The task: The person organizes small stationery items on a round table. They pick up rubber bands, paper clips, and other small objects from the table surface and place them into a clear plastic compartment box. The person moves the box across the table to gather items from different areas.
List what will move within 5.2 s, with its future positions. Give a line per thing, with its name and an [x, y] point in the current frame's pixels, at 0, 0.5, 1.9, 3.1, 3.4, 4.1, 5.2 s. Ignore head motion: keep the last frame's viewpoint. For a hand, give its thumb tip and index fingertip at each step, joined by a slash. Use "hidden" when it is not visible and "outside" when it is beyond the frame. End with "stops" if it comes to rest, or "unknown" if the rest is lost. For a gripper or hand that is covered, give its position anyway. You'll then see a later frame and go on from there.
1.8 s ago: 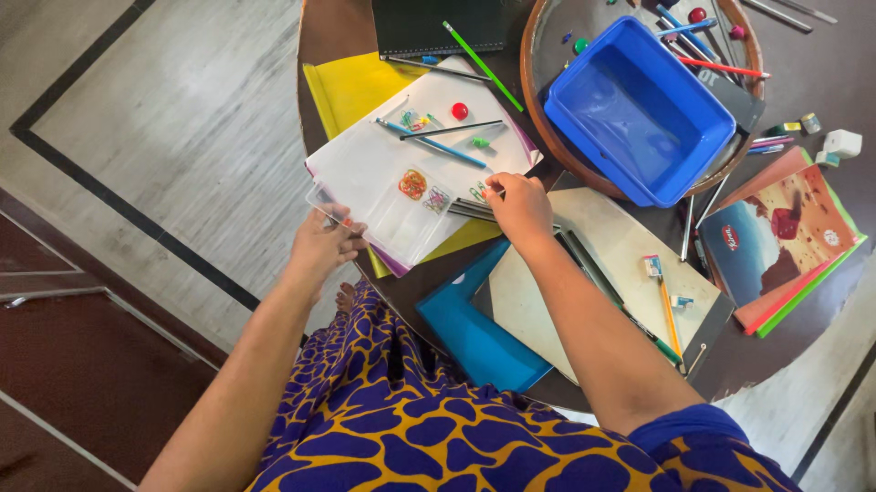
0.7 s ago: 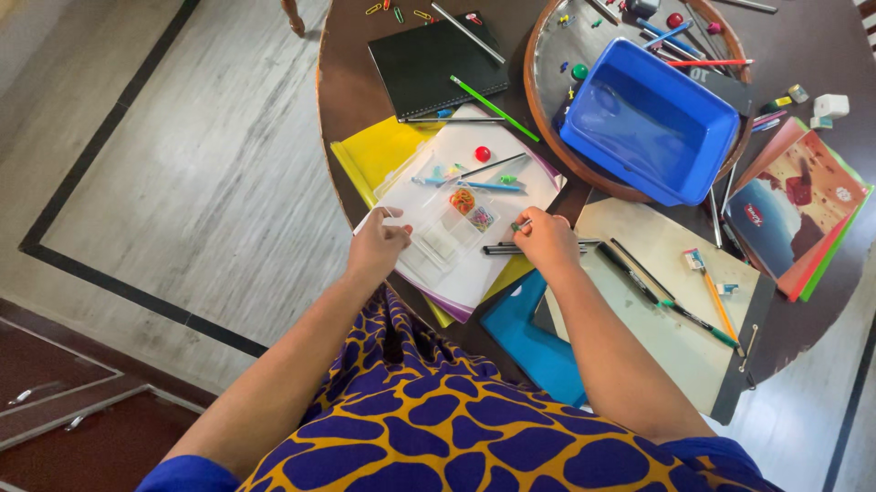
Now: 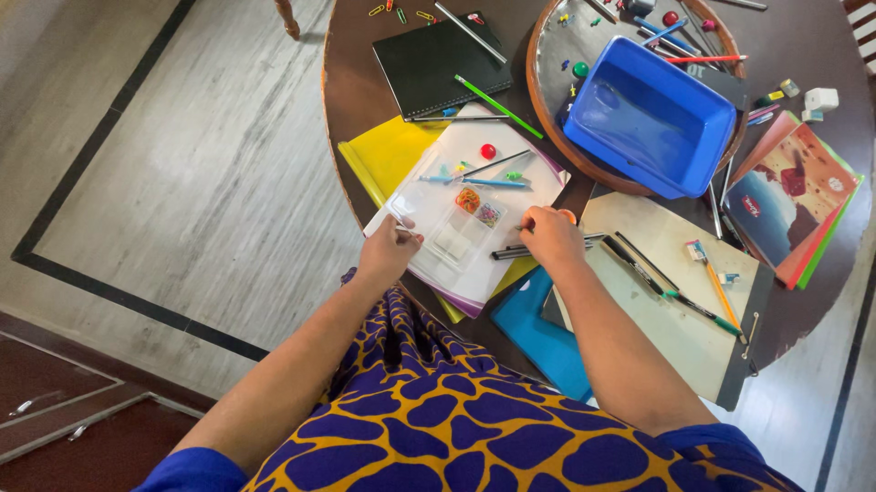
clear plastic compartment box: [445, 230] [444, 231] [434, 240] [434, 241] [436, 241] [426, 240] [412, 217]
small green pin: [513, 176] [513, 176] [513, 176] [457, 238] [458, 244] [451, 249] [439, 223]
bunch of green paper clips: [521, 227] [492, 219] hidden hidden hidden hidden hidden
black pencil: [494, 163] [494, 163] [491, 180] [486, 168] [486, 168] [474, 193] [462, 154]
light blue pen: [478, 182] [478, 182] [478, 182] [478, 182] [478, 182] [469, 211] [472, 214]
left hand: [418, 240]/[409, 228] [415, 245]/[408, 231] [400, 258]/[391, 248] [406, 252]/[396, 245] [403, 254]/[394, 245] [391, 259]/[384, 250] [379, 243]/[371, 234]
right hand: [525, 234]/[527, 226] [491, 222]/[494, 216] [537, 166]/[531, 157] [456, 252]/[465, 244] [493, 193]/[492, 167] [490, 214]/[485, 207] [468, 173]/[467, 167]

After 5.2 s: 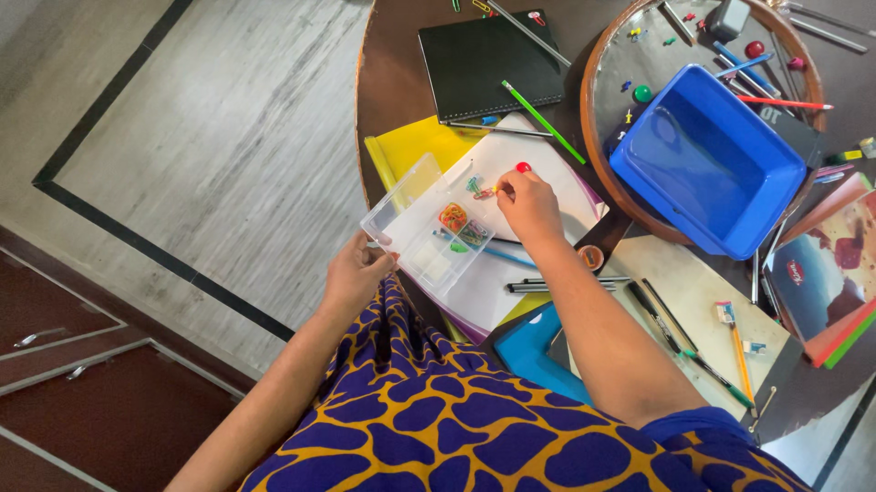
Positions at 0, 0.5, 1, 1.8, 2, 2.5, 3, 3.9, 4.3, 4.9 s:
clear plastic compartment box: [431, 232] [433, 231] [429, 239] [426, 235] [428, 226] [446, 191] [461, 194] stops
small green pin: [458, 247] [462, 248] [457, 257] [457, 253] [456, 247] [474, 205] [480, 210] [490, 220] stops
bunch of colored paper clips: [478, 189] [478, 189] [478, 189] [489, 201] [499, 207] [506, 248] [489, 210] [511, 207] stops
yellow push pin: [494, 189] [441, 277] [433, 275] [433, 270] [432, 263] [450, 218] [464, 230] stops
left hand: [392, 255]/[386, 243] [398, 258]/[391, 245] [391, 266]/[383, 251] [390, 262]/[384, 250] [387, 254]/[383, 240] [413, 205]/[405, 191] [425, 215]/[420, 199] stops
right hand: [499, 193]/[499, 186] [441, 281]/[444, 273] [495, 221]/[495, 207] [491, 205]/[490, 200] [497, 215]/[501, 207] [501, 252]/[502, 244] [490, 219]/[490, 210] [521, 208]/[516, 195] [530, 183]/[531, 178] [524, 181]/[525, 170]

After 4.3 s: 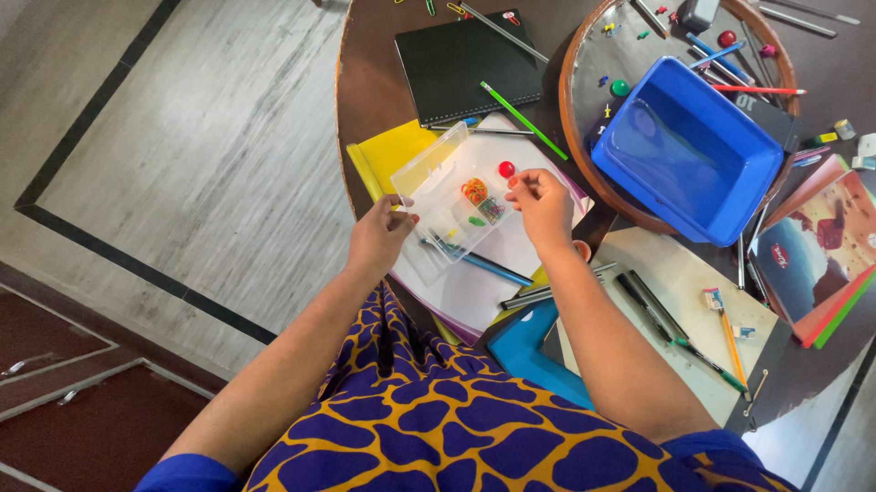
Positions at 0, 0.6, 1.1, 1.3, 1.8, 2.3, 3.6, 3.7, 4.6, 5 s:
clear plastic compartment box: [450, 198] [449, 197] [445, 196] [444, 197] [443, 198] [443, 201] [384, 199] [378, 197] [365, 54] [369, 27]
round red magnet: [506, 169] [513, 173] [458, 202] [458, 201] [457, 200] [454, 209] [396, 206] [391, 204] [371, 68] [375, 40]
small green pin: [476, 221] [475, 221] hidden hidden hidden [472, 224] [423, 217] [418, 217] [394, 89] [394, 63]
bunch of colored paper clips: [491, 209] [492, 209] hidden hidden hidden hidden [432, 203] [427, 204] [411, 70] [411, 43]
yellow push pin: [452, 234] [451, 233] hidden hidden hidden hidden [404, 236] [396, 235] [363, 101] [365, 69]
left hand: [412, 221]/[406, 206] [411, 221]/[405, 207] [412, 222]/[406, 208] [411, 223]/[406, 209] [410, 224]/[406, 209] [411, 227]/[405, 212] [350, 230]/[346, 220] [345, 226]/[341, 216] [314, 66]/[314, 56] [318, 32]/[320, 25]
right hand: [514, 181]/[514, 177] [508, 180]/[508, 169] [456, 211]/[459, 200] [458, 210]/[461, 201] [468, 206]/[473, 201] [475, 201]/[483, 202] [473, 263]/[471, 247] [470, 261]/[469, 247] [477, 232]/[472, 231] [470, 230]/[472, 225]

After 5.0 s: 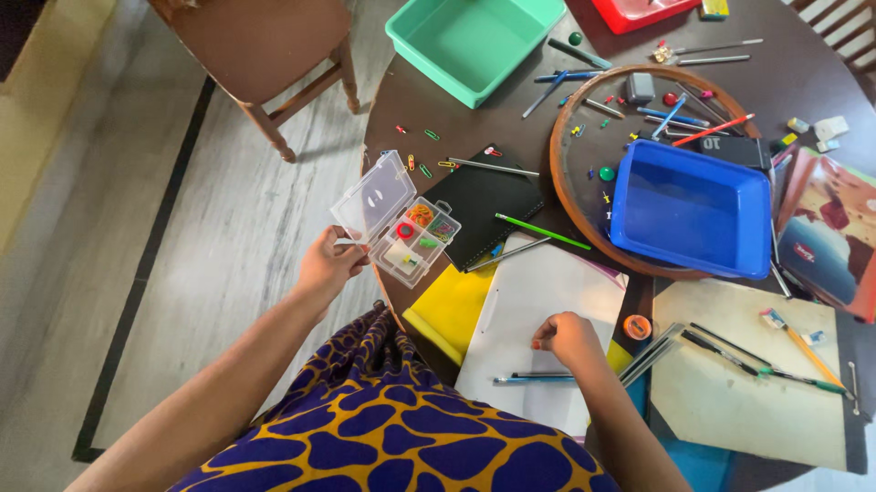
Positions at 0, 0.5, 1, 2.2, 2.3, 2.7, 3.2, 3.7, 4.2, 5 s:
clear plastic compartment box: [398, 224] [395, 206] [399, 181] [428, 198] [430, 199] [439, 199] [438, 203] stops
round red magnet: [405, 231] [401, 213] [403, 189] [431, 205] [433, 205] [441, 206] [441, 209] [440, 214] stops
small green pin: [428, 243] [418, 225] [412, 203] [446, 217] [448, 218] [455, 219] [456, 221] [456, 224] stops
bunch of colored paper clips: [442, 228] [435, 214] [433, 202] [463, 212] [465, 212] [473, 216] stops
yellow push pin: [407, 257] [396, 239] [390, 212] [421, 228] [423, 229] [431, 228] [432, 233] hidden hidden hidden
small blue pin: [497, 249] [497, 249] [497, 249] [497, 249] [497, 249] [495, 247] [477, 235] [457, 223] [447, 242] [454, 241]
left hand: [361, 247]/[357, 238] [357, 218]/[355, 211] [364, 185]/[364, 177] [392, 208]/[387, 200] [394, 209]/[390, 200] [404, 206]/[402, 195] [404, 212]/[399, 203] [401, 220]/[398, 210] [401, 220]/[399, 215] [402, 216]/[402, 217]
right hand: [539, 345]/[538, 340] [546, 328]/[538, 325] [530, 319]/[528, 317] [496, 260]/[502, 244] [499, 256]/[501, 247] [495, 254]/[505, 242] [483, 256]/[499, 251] [461, 228]/[464, 216] [482, 244]/[485, 230] [482, 267]/[486, 268]

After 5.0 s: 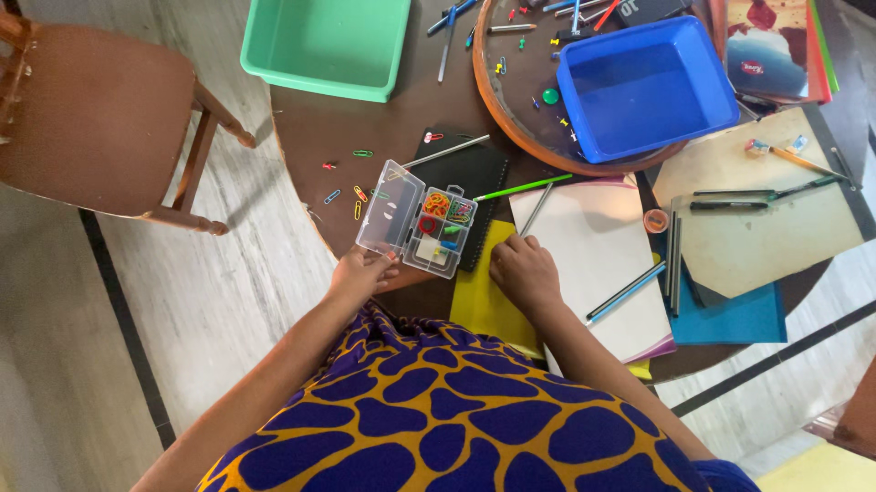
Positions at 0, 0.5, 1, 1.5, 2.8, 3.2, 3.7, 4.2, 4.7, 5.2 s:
clear plastic compartment box: [419, 223] [424, 223] [442, 216] [447, 211] stops
round red magnet: [428, 224] [435, 225] [451, 218] [458, 215] stops
small green pin: [452, 230] [463, 228] [474, 226] [479, 223] stops
bunch of colored paper clips: [461, 212] [474, 210] [486, 208] stops
small blue pin: [449, 245] [457, 244] [468, 240] stops
red paper clip: [361, 194] [361, 194] [361, 194] [361, 194] [361, 194] [361, 194] [362, 194] [374, 169] [416, 221] [463, 249]
left hand: [390, 254]/[388, 252] [401, 257]/[391, 249] [413, 241]/[407, 235] [417, 246]/[410, 229] [335, 167]/[339, 152] [332, 186]/[344, 172] [354, 187]/[356, 189] [360, 163]/[365, 158] [388, 194]/[393, 189] [369, 175]/[376, 163]
right hand: [495, 260]/[499, 259] [459, 216]/[460, 204] [499, 218]/[495, 212] [517, 256]/[511, 257] [517, 354]/[523, 357] [341, 257]/[353, 255] [334, 251]/[343, 249] [372, 207]/[382, 200] [413, 226]/[417, 224] [459, 249]/[468, 249]

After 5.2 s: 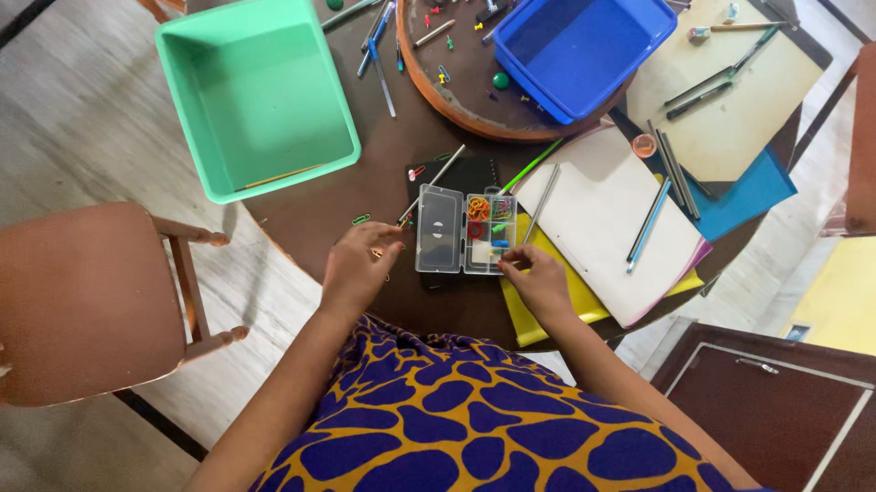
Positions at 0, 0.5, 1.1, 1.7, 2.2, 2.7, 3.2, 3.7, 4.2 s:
left hand: [398, 248]/[397, 233] [349, 249]/[342, 223] [282, 258]/[308, 248] [269, 267]/[289, 258] [245, 293]/[264, 286] [233, 296]/[251, 287] [232, 345]/[251, 336] [205, 417]/[226, 399] [167, 411]/[181, 392]
right hand: [501, 265]/[507, 260] [499, 274]/[502, 268] [475, 311]/[478, 300] [431, 327]/[433, 315] [390, 344]/[389, 335] [368, 352]/[368, 342] [384, 411]/[384, 398] [356, 438]/[358, 423] [288, 417]/[294, 404]

